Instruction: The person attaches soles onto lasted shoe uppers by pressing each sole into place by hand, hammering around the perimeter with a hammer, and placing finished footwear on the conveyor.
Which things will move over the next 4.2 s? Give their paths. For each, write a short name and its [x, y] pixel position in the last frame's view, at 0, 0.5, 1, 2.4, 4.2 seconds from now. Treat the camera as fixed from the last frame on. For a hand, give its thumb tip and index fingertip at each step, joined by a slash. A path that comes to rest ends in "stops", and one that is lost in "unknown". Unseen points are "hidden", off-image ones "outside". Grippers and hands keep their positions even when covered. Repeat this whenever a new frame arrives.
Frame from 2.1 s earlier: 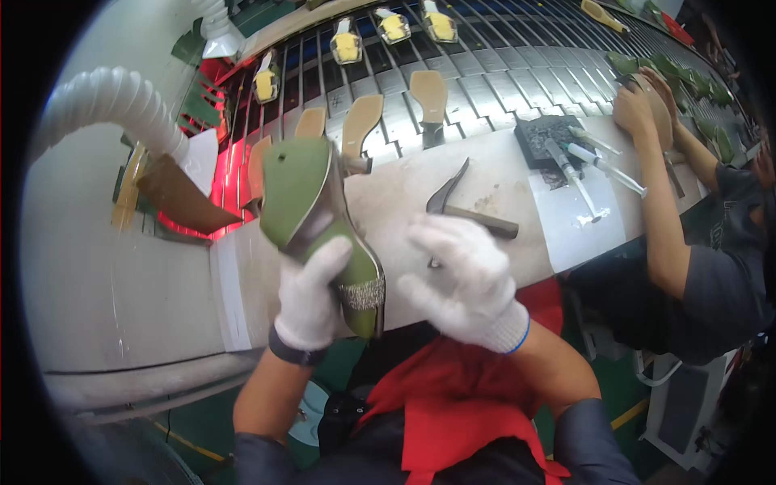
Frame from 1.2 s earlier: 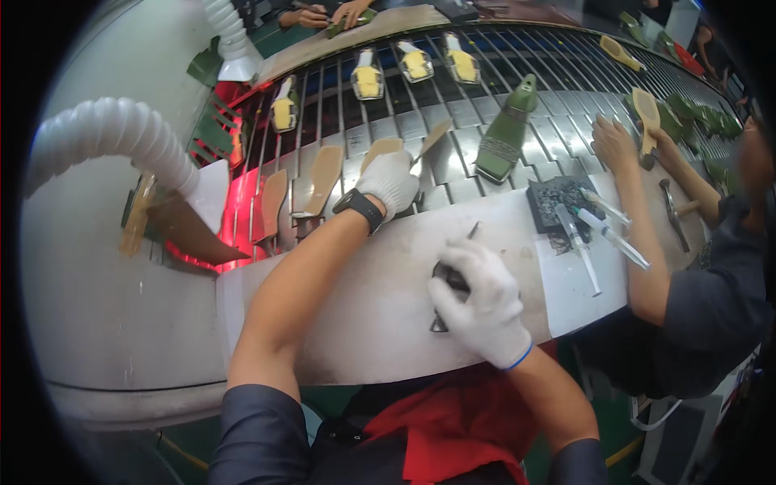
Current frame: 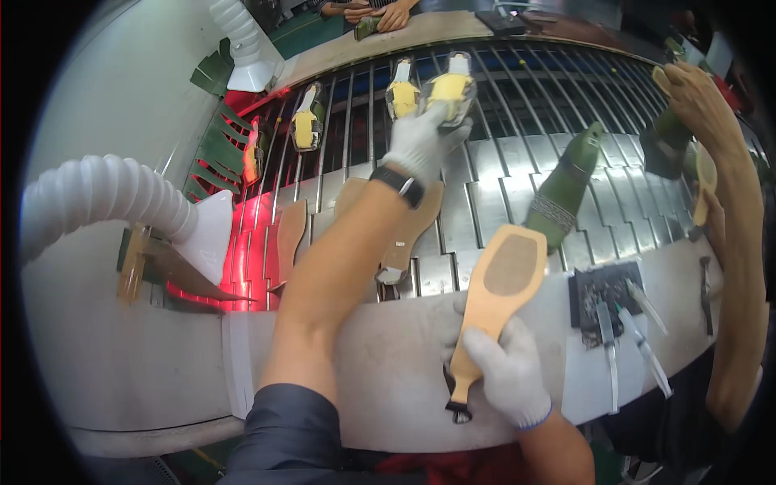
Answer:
tan sole with heel: [491, 303] [372, 409] stops
green lasted upper with silver trim and rhinestone strap: [451, 91] [263, 395] [281, 441] outside [343, 482]
left hand: [444, 98]/[449, 96] [259, 433]/[243, 401] [261, 456]/[251, 441] outside/[388, 459] [340, 484]/[338, 417]
right hand: [467, 328]/[459, 313] [422, 392]/[459, 345] [317, 418]/[275, 384] [398, 482]/[397, 481] outside/[378, 467]

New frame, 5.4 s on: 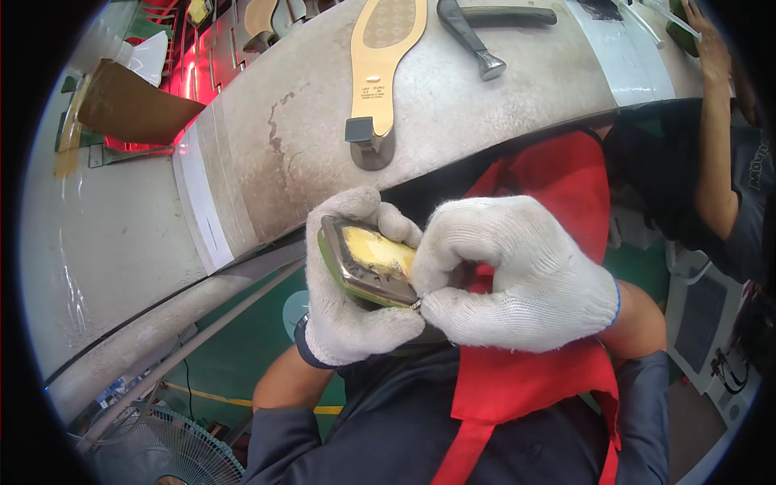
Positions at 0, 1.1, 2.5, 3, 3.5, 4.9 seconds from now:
tan sole with heel: [378, 67] [378, 67] [378, 67] [378, 67] [383, 30] [501, 188]
green lasted upper with silver trim and rhinestone strap: [376, 267] [359, 287] [363, 261] [235, 270] [232, 135] [268, 90]
left hand: [429, 324]/[367, 194] [364, 364]/[319, 192] [319, 291]/[322, 200] [202, 318]/[221, 200] [150, 132]/[186, 84] [212, 32]/outside
right hand: [437, 303]/[440, 290] [399, 343]/[374, 265] [364, 313]/[369, 243] [273, 350]/[257, 213] [319, 62]/[347, 86] [455, 250]/[428, 222]

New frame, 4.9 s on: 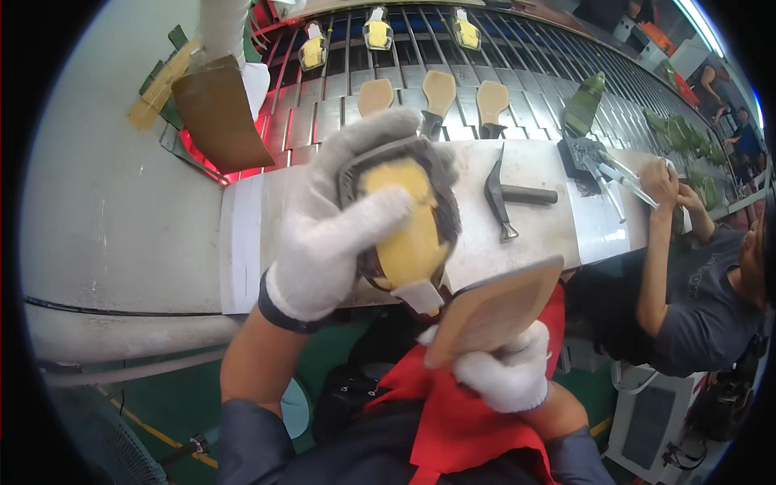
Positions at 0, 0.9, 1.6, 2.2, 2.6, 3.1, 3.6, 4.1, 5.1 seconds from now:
tan sole with heel: [491, 315] [433, 294] [479, 295] [496, 236] [442, 320] [357, 342] [360, 344] [471, 307] [398, 285]
green lasted upper with silver trim and rhinestone strap: [404, 230] [394, 245] [457, 217] [434, 205] [437, 248] [379, 283] [387, 281] [454, 267] [372, 248]
left hand: [401, 183]/[401, 110] [453, 354]/[443, 186] [446, 216]/[488, 174] [457, 215]/[477, 114] [396, 267]/[394, 235] [323, 267]/[308, 244] [339, 279]/[327, 244] [349, 179]/[389, 187] [363, 145]/[418, 182]
right hand: [464, 347]/[448, 329] [424, 343]/[408, 326] [472, 311]/[448, 310] [494, 238]/[463, 236] [440, 339]/[447, 352] [377, 365]/[392, 346] [374, 359]/[393, 346] [543, 273]/[515, 209] [422, 263]/[398, 209]

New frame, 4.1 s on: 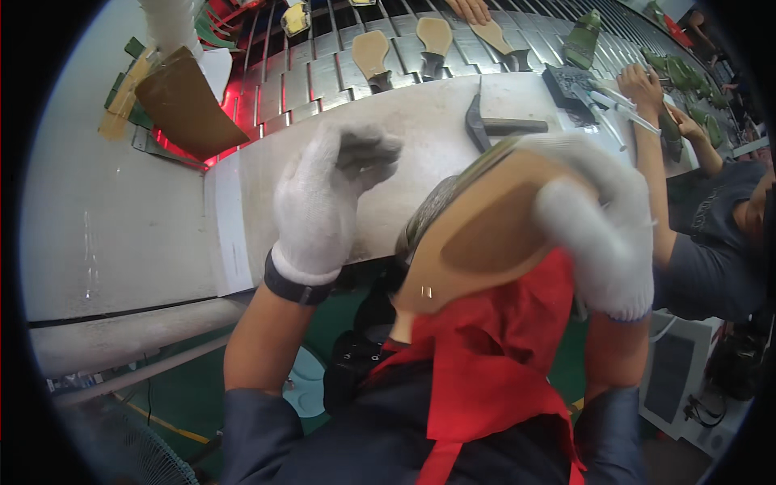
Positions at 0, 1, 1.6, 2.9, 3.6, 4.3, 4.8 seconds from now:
tan sole with heel: [467, 249] [383, 223] [365, 230] [429, 227] [423, 226] [415, 221] [364, 220]
green lasted upper with silver trim and rhinestone strap: [439, 206] [358, 199] [345, 222] [390, 224] [389, 225] [380, 215] [352, 193]
left hand: [325, 135]/[369, 137] [334, 99]/[400, 128] [350, 113]/[389, 134] [411, 94]/[429, 109] [427, 156]/[412, 100] [379, 135]/[368, 91] [362, 254]/[318, 197]
right hand: [535, 204]/[500, 140] [413, 209]/[378, 155] [392, 189]/[354, 148] [412, 168]/[425, 132] [407, 191]/[430, 182] [373, 164]/[410, 145] [392, 205]/[371, 145]

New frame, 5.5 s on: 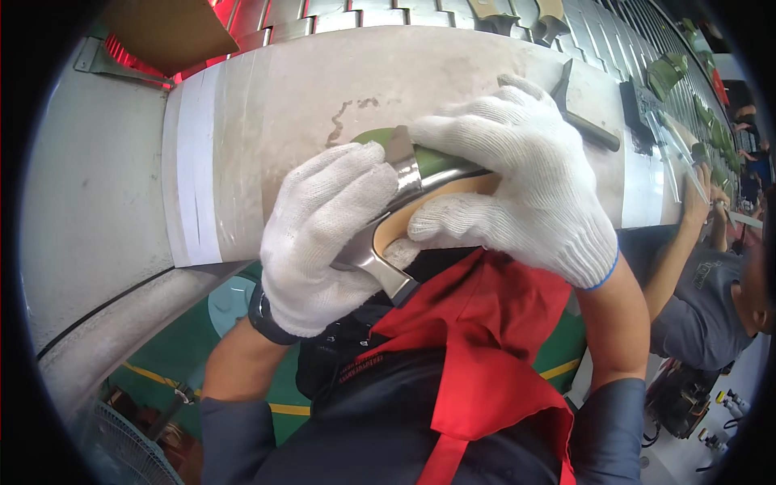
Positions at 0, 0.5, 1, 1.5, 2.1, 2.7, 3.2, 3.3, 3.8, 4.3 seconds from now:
tan sole with heel: [418, 204] [454, 195] [473, 178] [489, 153] [496, 129] [490, 117] [493, 135] [484, 144] [495, 121] [490, 157]
green lasted upper with silver trim and rhinestone strap: [415, 167] [418, 153] [445, 147] [448, 146] [471, 132] [476, 103] [471, 129] [461, 133] [474, 128] [486, 122]
shoemaker's hammer: [575, 118] [575, 118] [557, 125] [557, 126] [569, 193] [569, 177] [609, 93] [594, 126] [596, 76] [585, 216]
left hand: [403, 236]/[387, 169] [435, 239]/[409, 158] [434, 196]/[428, 98] [441, 180]/[436, 88] [450, 186]/[488, 84] [439, 194]/[490, 99] [445, 182]/[487, 73] [442, 185]/[472, 73] [441, 181]/[479, 69] [457, 179]/[487, 73]
right hand: [432, 222]/[430, 126] [450, 203]/[434, 115] [574, 124]/[570, 85] [580, 146]/[578, 121] [556, 168]/[524, 142] [560, 178]/[549, 129] [570, 96]/[545, 61] [569, 119]/[541, 87] [559, 65]/[535, 53] [527, 208]/[521, 168]

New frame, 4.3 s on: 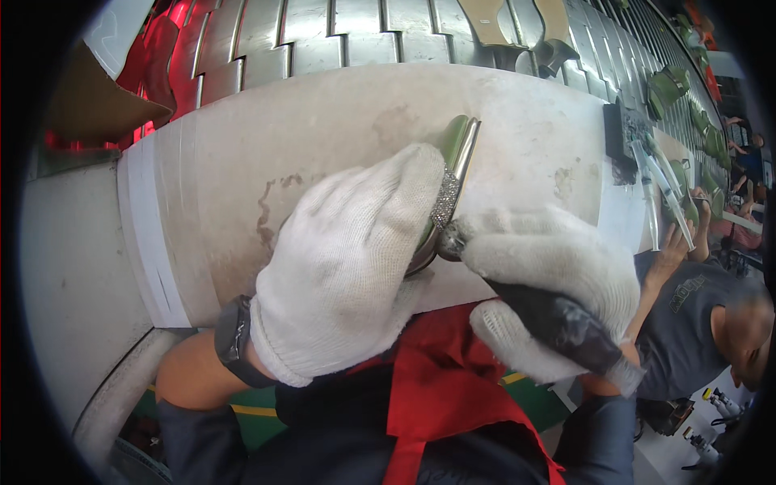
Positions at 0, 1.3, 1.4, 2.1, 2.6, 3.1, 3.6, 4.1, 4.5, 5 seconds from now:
tan sole with heel: [441, 249] [401, 270] [396, 269] [434, 190] [558, 354] [492, 414] [409, 291] [416, 284] [423, 281] [419, 271]
green lasted upper with silver trim and rhinestone strap: [439, 206] [397, 217] [392, 212] [390, 174] [531, 349] [468, 415] [359, 266] [360, 266] [363, 260] [369, 262]
shoemaker's hammer: [540, 309] [433, 375] [438, 371] [566, 272] outside [653, 436] [493, 368] [512, 389] [490, 441] [504, 412]
left hand: [410, 260]/[439, 153] [361, 237]/[376, 167] [359, 233]/[372, 163] [396, 229]/[391, 78] [544, 357]/[698, 243] [489, 385]/[584, 356] [421, 325]/[386, 334] [410, 328]/[398, 339] [407, 332]/[412, 334] [412, 337]/[415, 338]
right hand: [474, 312]/[476, 257] [400, 348]/[387, 310] [401, 346]/[386, 309] [534, 237]/[523, 216] outside/[617, 442] [657, 420]/[661, 327] [473, 345]/[458, 317] [484, 379]/[478, 347] [444, 432]/[438, 415] [458, 416]/[461, 386]

